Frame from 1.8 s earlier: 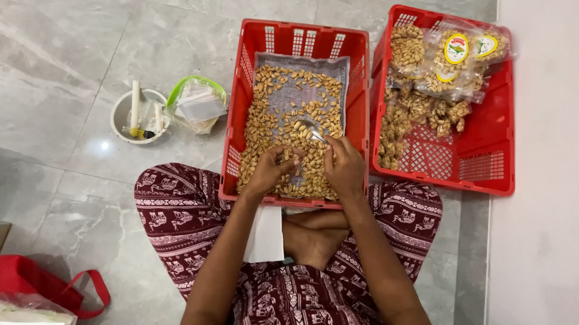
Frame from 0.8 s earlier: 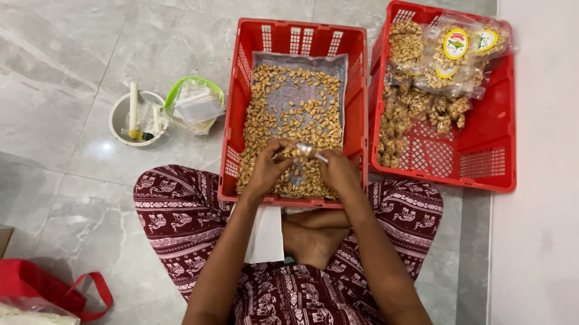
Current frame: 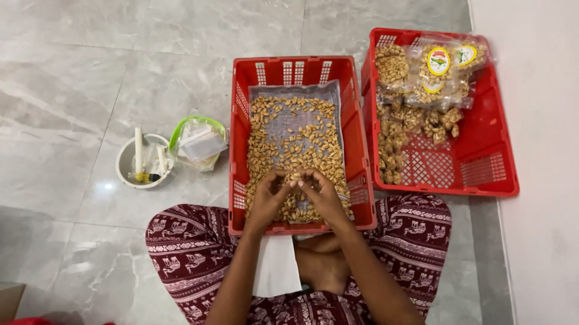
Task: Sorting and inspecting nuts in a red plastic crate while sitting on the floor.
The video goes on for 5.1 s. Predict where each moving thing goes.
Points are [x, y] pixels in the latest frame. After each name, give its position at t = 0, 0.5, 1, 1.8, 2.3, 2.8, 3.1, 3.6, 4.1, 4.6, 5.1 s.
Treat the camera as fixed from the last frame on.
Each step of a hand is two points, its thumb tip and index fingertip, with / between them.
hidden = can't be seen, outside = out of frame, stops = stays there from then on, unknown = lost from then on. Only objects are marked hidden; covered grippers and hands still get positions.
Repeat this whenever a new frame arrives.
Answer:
left hand: [297, 185]/[293, 178] [291, 187]/[291, 182] [291, 190]/[292, 186] [297, 195]/[294, 190] [291, 188]/[291, 182] [291, 189]/[292, 183] [289, 190]/[290, 188] [292, 189]/[288, 190] [294, 189]/[293, 186] [283, 180]/[283, 177] [286, 182]/[286, 185]

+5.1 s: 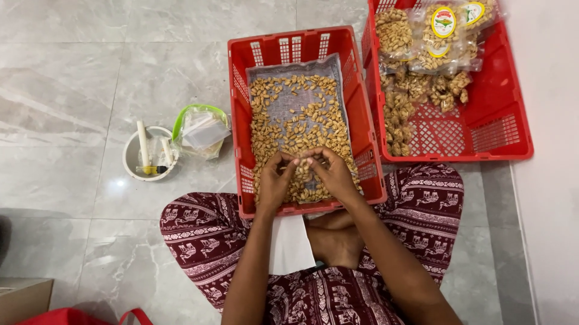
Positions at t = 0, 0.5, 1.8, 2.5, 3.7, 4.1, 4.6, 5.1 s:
right hand: [307, 161]/[305, 156] [310, 159]/[306, 156] [308, 161]/[310, 165] [310, 154]/[306, 152] [294, 172]/[295, 178] [295, 173]/[295, 178] [295, 178]/[297, 160] [306, 163]/[307, 162]

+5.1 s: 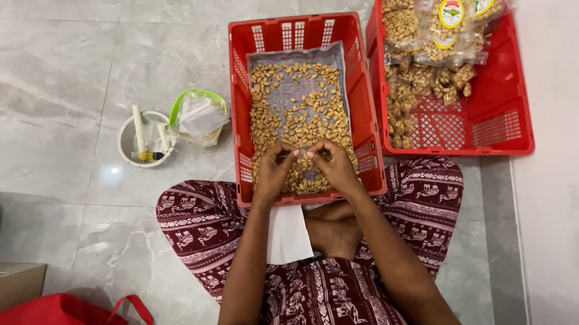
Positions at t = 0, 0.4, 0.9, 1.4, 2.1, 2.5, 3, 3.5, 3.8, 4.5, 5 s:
small clear bag of peanuts: [303, 161] [301, 162] [300, 164] [303, 165] [304, 163] [305, 168] [306, 165] [307, 168] [311, 173] [308, 173] [304, 175]
left hand: [298, 152]/[298, 152] [297, 151]/[298, 151] [295, 152]/[298, 152] [301, 156]/[303, 155] [300, 156]/[301, 155] [304, 161]/[302, 158] [297, 157]/[302, 158] [305, 171]/[304, 163] [307, 170]/[307, 162] [304, 168]/[307, 168] [290, 154]/[306, 173]
right hand: [307, 154]/[308, 153] [303, 158]/[304, 155] [302, 159]/[303, 154] [303, 161]/[308, 161] [307, 157]/[308, 159] [305, 163]/[308, 163] [311, 160]/[313, 159] [310, 164]/[314, 165] [311, 164]/[309, 172] [312, 160]/[309, 161] [310, 162]/[316, 166]

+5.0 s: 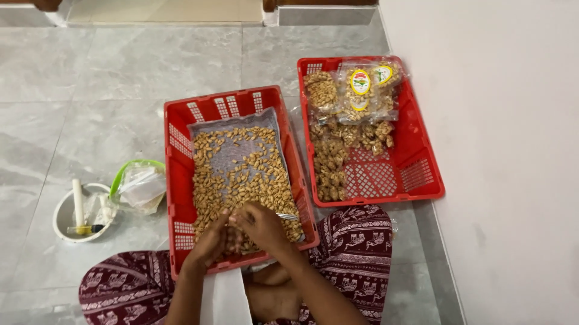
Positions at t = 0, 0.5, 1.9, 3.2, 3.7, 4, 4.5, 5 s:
small clear bag of peanuts: [234, 229] [236, 210] [238, 214] [236, 206] [247, 212] stops
left hand: [223, 209]/[240, 227] [229, 217]/[226, 200] [238, 216]/[242, 218] [231, 211]/[236, 195] [242, 218]/[244, 207] [243, 214]/[248, 208] [245, 217]/[244, 202] [236, 209]/[237, 208]
right hand: [237, 216]/[243, 220] [226, 225]/[244, 199] [240, 205]/[252, 231] [250, 218]/[253, 197] [248, 200]/[256, 221] [246, 200]/[257, 225] [249, 200]/[255, 207] [246, 206]/[248, 207]

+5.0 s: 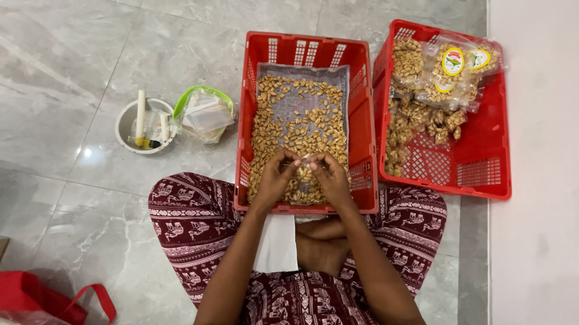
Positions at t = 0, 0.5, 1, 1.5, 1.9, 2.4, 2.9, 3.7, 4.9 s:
small clear bag of peanuts: [305, 169] [305, 172] [302, 176] [303, 172] [301, 177] [298, 183] [305, 170] [302, 174] [309, 172]
right hand: [312, 163]/[310, 164] [311, 161]/[309, 163] [307, 163]/[306, 167] [314, 161]/[309, 166] [305, 168]/[313, 176] [306, 168]/[294, 167] [312, 159]/[309, 177] [308, 160]/[312, 182] [321, 160]/[321, 181]

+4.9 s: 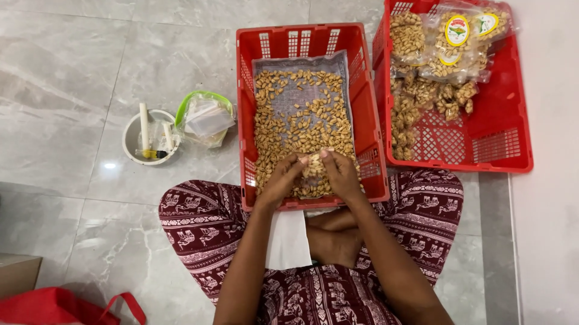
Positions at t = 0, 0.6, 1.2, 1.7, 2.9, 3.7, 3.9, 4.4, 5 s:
small clear bag of peanuts: [314, 165] [313, 162] [310, 165] [307, 166] [413, 133] [405, 127] hidden hidden hidden
left hand: [308, 160]/[313, 159] [315, 168]/[315, 170] [315, 167]/[315, 172] [315, 170]/[315, 173] [304, 169]/[308, 169] [306, 170]/[307, 169] [304, 170]/[307, 166] [211, 131]/[217, 122] [207, 126]/[206, 124]
right hand: [325, 152]/[328, 173] [318, 157]/[320, 175] [318, 158]/[319, 178] [320, 158]/[319, 178] [415, 137]/[416, 137] [425, 117]/[426, 124] [395, 130]/[397, 133] [353, 170]/[354, 168] [359, 170]/[360, 168]

